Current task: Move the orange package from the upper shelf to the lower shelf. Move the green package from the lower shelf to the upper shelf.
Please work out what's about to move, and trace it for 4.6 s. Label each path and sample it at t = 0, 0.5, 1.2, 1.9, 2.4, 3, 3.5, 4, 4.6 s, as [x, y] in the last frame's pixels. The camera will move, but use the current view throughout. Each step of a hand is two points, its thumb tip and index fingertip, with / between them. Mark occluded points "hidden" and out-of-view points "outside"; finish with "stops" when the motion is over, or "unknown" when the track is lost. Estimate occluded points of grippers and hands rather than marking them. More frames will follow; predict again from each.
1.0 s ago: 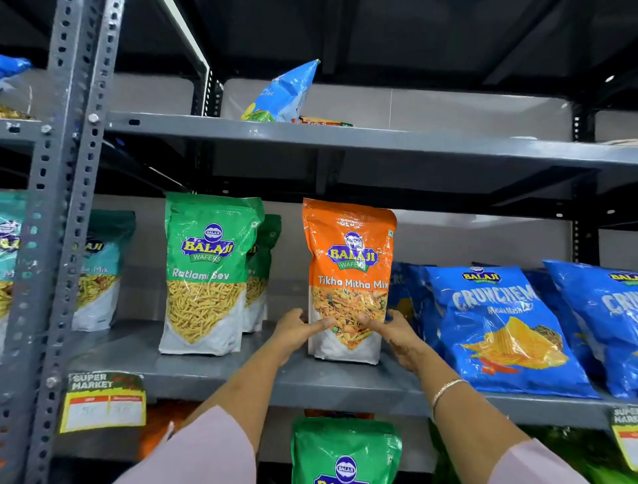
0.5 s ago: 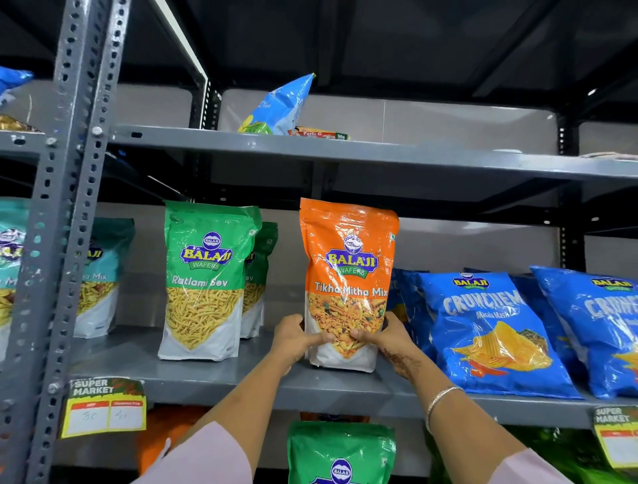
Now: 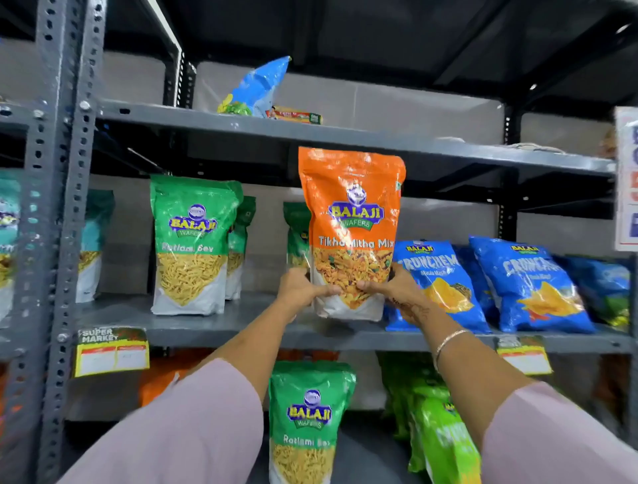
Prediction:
orange Balaji Tikha Mitha Mix package: [351, 234] [435, 295] [409, 432] [393, 426] stops
green Balaji Ratlami Sev package: [307, 429] [307, 429] [307, 429] [307, 429] [307, 429] [306, 422] [298, 429] [282, 428] [313, 250]
left hand: [342, 292]/[325, 281] [418, 371]/[386, 346] outside/[371, 480] outside/[362, 466] outside outside/[269, 463] outside/[267, 478] outside [303, 333]/[278, 336]
right hand: [355, 285]/[369, 268] [437, 377]/[434, 338] outside/[424, 464] outside/[409, 457] outside outside/[316, 462] outside/[315, 458] outside/[306, 459] [322, 329]/[324, 310]

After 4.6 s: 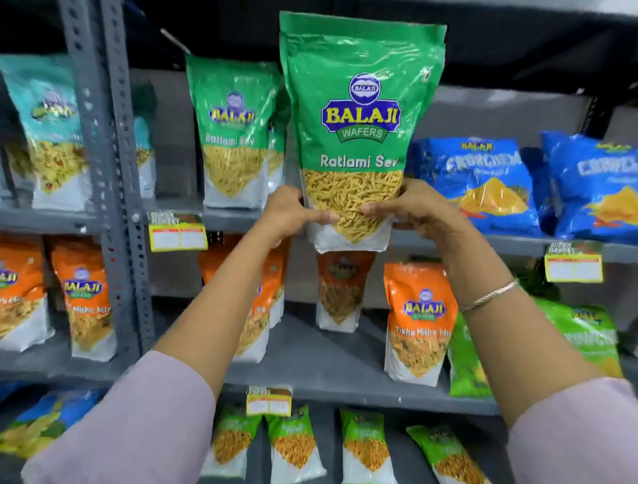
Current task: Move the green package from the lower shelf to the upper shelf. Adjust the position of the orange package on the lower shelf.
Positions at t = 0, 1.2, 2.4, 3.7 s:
orange Balaji Tikha Mitha Mix package: [420, 322] [420, 322] [420, 322] [359, 305]
green Balaji Ratlami Sev package: [356, 137] [355, 153] [349, 146] [349, 146]
left hand: [342, 218]/[318, 220] [343, 191]/[326, 187] [396, 325]/[378, 309] [346, 339]/[336, 327]
right hand: [361, 214]/[364, 199] [354, 186]/[357, 182] [451, 335]/[456, 334] [363, 343]/[372, 327]

